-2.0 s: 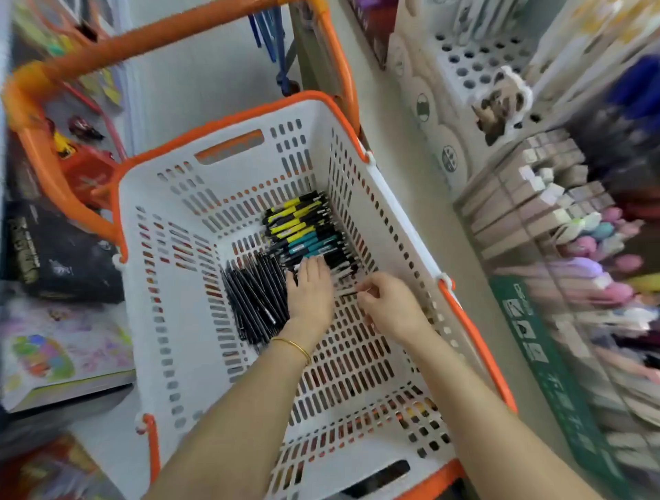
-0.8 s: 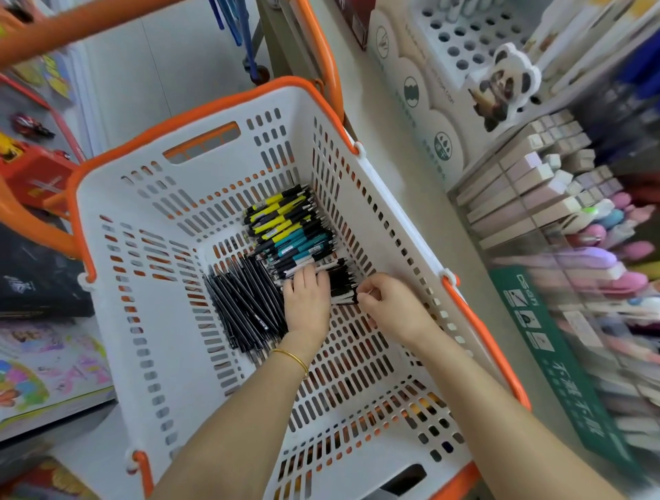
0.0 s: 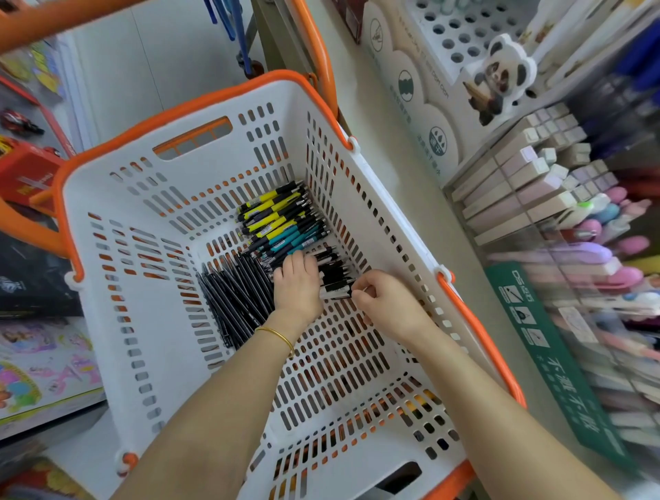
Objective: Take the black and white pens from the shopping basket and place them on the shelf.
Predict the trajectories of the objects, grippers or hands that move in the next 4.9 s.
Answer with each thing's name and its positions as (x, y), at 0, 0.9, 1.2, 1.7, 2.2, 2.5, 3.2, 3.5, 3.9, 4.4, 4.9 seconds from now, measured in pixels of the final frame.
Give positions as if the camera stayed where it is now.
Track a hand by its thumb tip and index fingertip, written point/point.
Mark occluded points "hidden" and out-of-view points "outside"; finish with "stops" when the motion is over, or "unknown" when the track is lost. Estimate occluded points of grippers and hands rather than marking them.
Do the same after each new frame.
bunch of black and white pens: (322, 274) (325, 288) (326, 283) (292, 265) (375, 256) (596, 257) outside outside outside (648, 306) (537, 251)
left hand: (316, 295)/(309, 255) (318, 300)/(317, 279) (326, 299)/(315, 282) (319, 265)/(318, 258) (441, 303)/(402, 236) outside outside unknown
right hand: (353, 287)/(348, 288) (353, 289)/(348, 289) (350, 289)/(347, 289) (345, 287)/(341, 293) (435, 248)/(383, 252) (605, 241)/(620, 250) outside unknown

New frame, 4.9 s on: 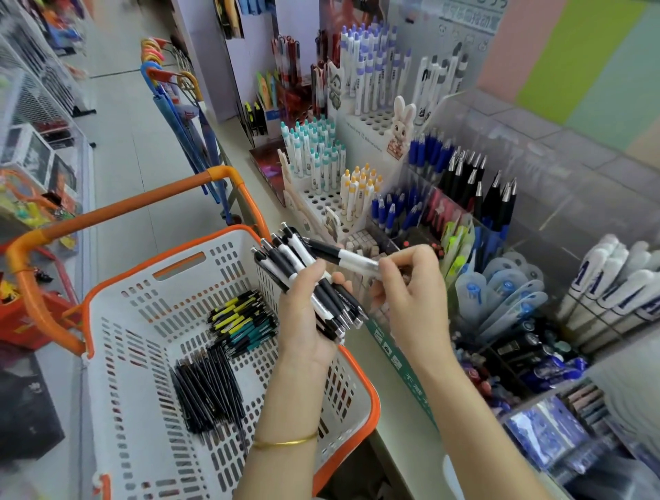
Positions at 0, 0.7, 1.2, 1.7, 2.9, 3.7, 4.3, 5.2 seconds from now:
bunch of black and white pens: (307, 282) (317, 290) (333, 298) (312, 306) (303, 291) (324, 305) (309, 304) (309, 299)
small bunch of black and white pens: (345, 258) (376, 261) (369, 218) (437, 208) (352, 294) (355, 237) (417, 206) (389, 273)
left hand: (332, 262)/(334, 255) (357, 282)/(349, 282) (362, 297)/(365, 295) (333, 287)/(343, 287) (335, 281)/(342, 268) (348, 302)/(361, 292) (329, 289)/(328, 286) (341, 299)/(345, 292)
right hand: (381, 260)/(380, 265) (368, 272)/(361, 268) (345, 238)/(354, 253) (414, 210)/(406, 219) (343, 302)/(353, 312) (338, 259)/(343, 264) (384, 233)/(396, 230) (359, 285)/(366, 277)

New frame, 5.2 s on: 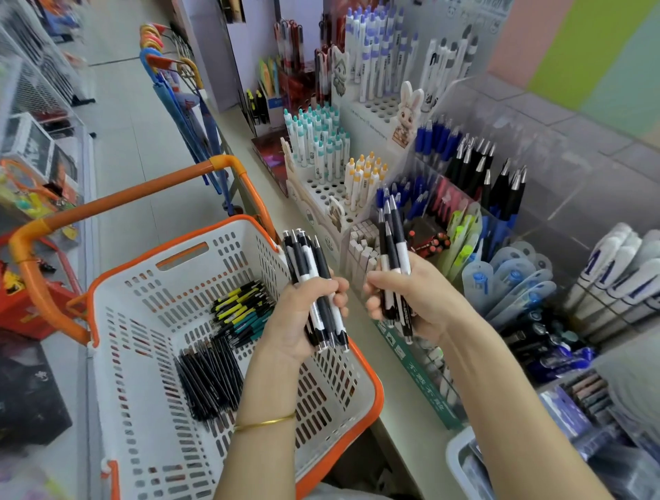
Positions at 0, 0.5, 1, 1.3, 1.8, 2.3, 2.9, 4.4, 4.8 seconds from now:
bunch of black and white pens: (315, 289) (337, 304) (314, 297) (300, 291) (300, 288) (325, 300) (332, 316) (316, 295) (339, 304)
small bunch of black and white pens: (395, 263) (357, 228) (439, 193) (411, 247) (367, 297) (387, 252) (373, 237) (374, 285) (364, 224)
left hand: (347, 288)/(350, 281) (370, 298)/(372, 295) (334, 270)/(336, 281) (319, 263)/(320, 262) (328, 281)/(324, 270) (357, 296)/(353, 285) (360, 318)/(369, 309) (339, 275)/(346, 278) (369, 301)/(366, 297)
right hand: (364, 274)/(372, 267) (333, 251)/(343, 246) (402, 208)/(411, 213) (380, 253)/(394, 258) (344, 310)/(351, 316) (361, 270)/(370, 267) (348, 260)/(350, 259) (354, 308)/(357, 304) (342, 250)/(352, 255)

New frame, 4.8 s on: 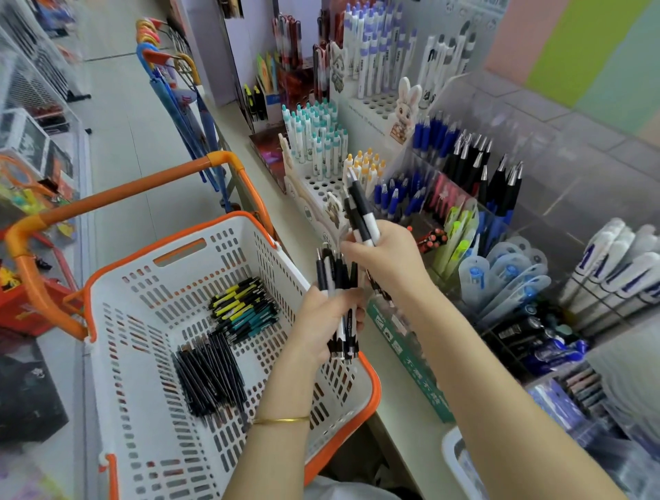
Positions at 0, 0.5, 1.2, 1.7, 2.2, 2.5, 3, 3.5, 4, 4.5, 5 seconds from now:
bunch of black and white pens: (337, 299) (345, 313) (317, 289) (347, 265) (343, 262) (361, 268) (312, 271) (333, 283) (383, 272) (439, 243) (473, 225)
small bunch of black and white pens: (362, 219) (371, 200) (393, 274) (379, 291) (374, 286) (384, 258) (372, 269) (379, 231) (403, 220) hidden hidden
black and white pen: hidden hidden hidden hidden hidden hidden hidden hidden hidden (478, 184) (500, 172)
left hand: (367, 296)/(364, 291) (370, 316)/(366, 313) (331, 262)/(342, 257) (367, 265)/(359, 248) (366, 262)/(356, 248) (387, 270)/(366, 254) (343, 258)/(329, 254) (368, 262)/(371, 263) (397, 242)/(438, 248) (477, 222)/(508, 230) (519, 207)/(537, 211)
right hand: (340, 245)/(350, 250) (347, 225)/(358, 228) (365, 280)/(372, 286) (348, 278)/(337, 286) (342, 275)/(329, 278) (343, 281)/(338, 286) (336, 269)/(338, 279) (357, 247)/(364, 252) (400, 227)/(414, 267) (473, 208)/(476, 236) (505, 182)/(499, 182)

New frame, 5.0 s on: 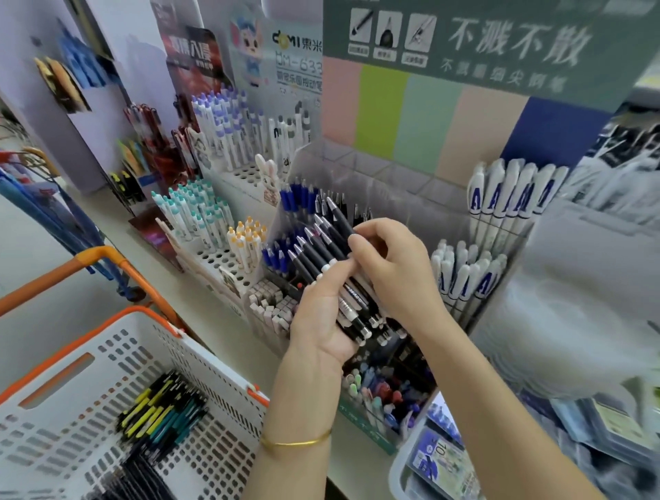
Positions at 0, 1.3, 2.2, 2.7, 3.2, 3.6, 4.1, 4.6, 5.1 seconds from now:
bunch of black and white pens: (338, 278) (358, 277) (327, 260) (364, 272) (381, 284) (361, 277) (349, 273) (368, 280) (329, 271)
black and white pen: (345, 229) (398, 257) (401, 249) hidden hidden hidden hidden hidden hidden
black and white pen: hidden hidden (422, 208) (405, 239) hidden hidden hidden hidden hidden
black and white pen: hidden hidden hidden hidden (396, 269) (414, 238) (403, 257) hidden hidden
black and white pen: hidden hidden hidden hidden hidden hidden hidden (389, 250) (417, 206)
left hand: (365, 257)/(383, 253) (395, 269)/(390, 266) (358, 251)/(352, 242) (396, 263)/(400, 255) (417, 274)/(416, 266) (390, 267)/(388, 255) (381, 264)/(379, 253) (398, 271)/(414, 267) (360, 258)/(353, 248)
right hand: (351, 236)/(347, 237) (408, 230)/(404, 212) (435, 160)/(437, 144) (418, 232)/(418, 229) (375, 242)/(385, 231) (419, 183)/(422, 172) (402, 226)/(410, 229) (382, 214)/(381, 205) (427, 166)/(438, 158)

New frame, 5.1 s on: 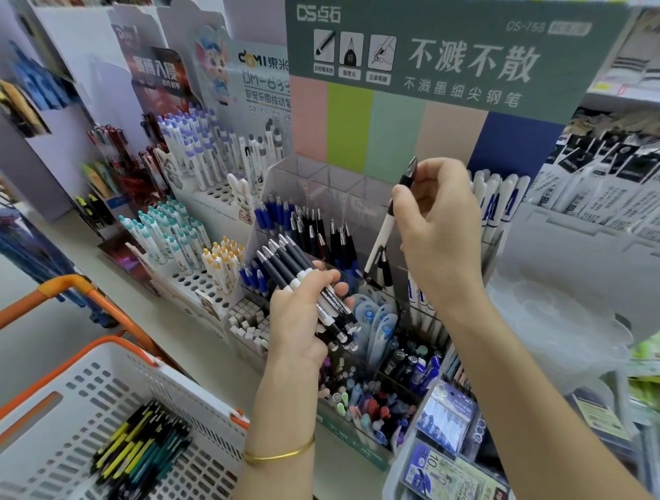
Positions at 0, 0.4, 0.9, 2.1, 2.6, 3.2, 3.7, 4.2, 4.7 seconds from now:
bunch of black and white pens: (307, 291) (307, 290) (324, 291) (326, 294) (348, 297) (318, 295) (328, 296) (348, 298) (327, 297)
black and white pen: (389, 222) (376, 238) (377, 244) hidden hidden hidden hidden hidden hidden
black and white pen: hidden hidden hidden hidden (361, 281) (397, 227) (386, 261) hidden hidden
black and white pen: hidden hidden hidden hidden hidden hidden hidden (361, 278) (411, 215)
left hand: (338, 275)/(330, 265) (336, 272)/(331, 267) (351, 274)/(347, 264) (355, 279)/(350, 265) (390, 290)/(387, 276) (350, 281)/(350, 280) (351, 276)/(352, 272) (382, 282)/(379, 280) (352, 273)/(355, 279)
right hand: (396, 182)/(406, 175) (381, 206)/(388, 199) (381, 215)/(387, 213) (379, 223)/(386, 221) (354, 231)/(351, 243) (418, 172)/(417, 173) (388, 209)/(396, 208) (347, 235)/(352, 238) (415, 181)/(425, 173)

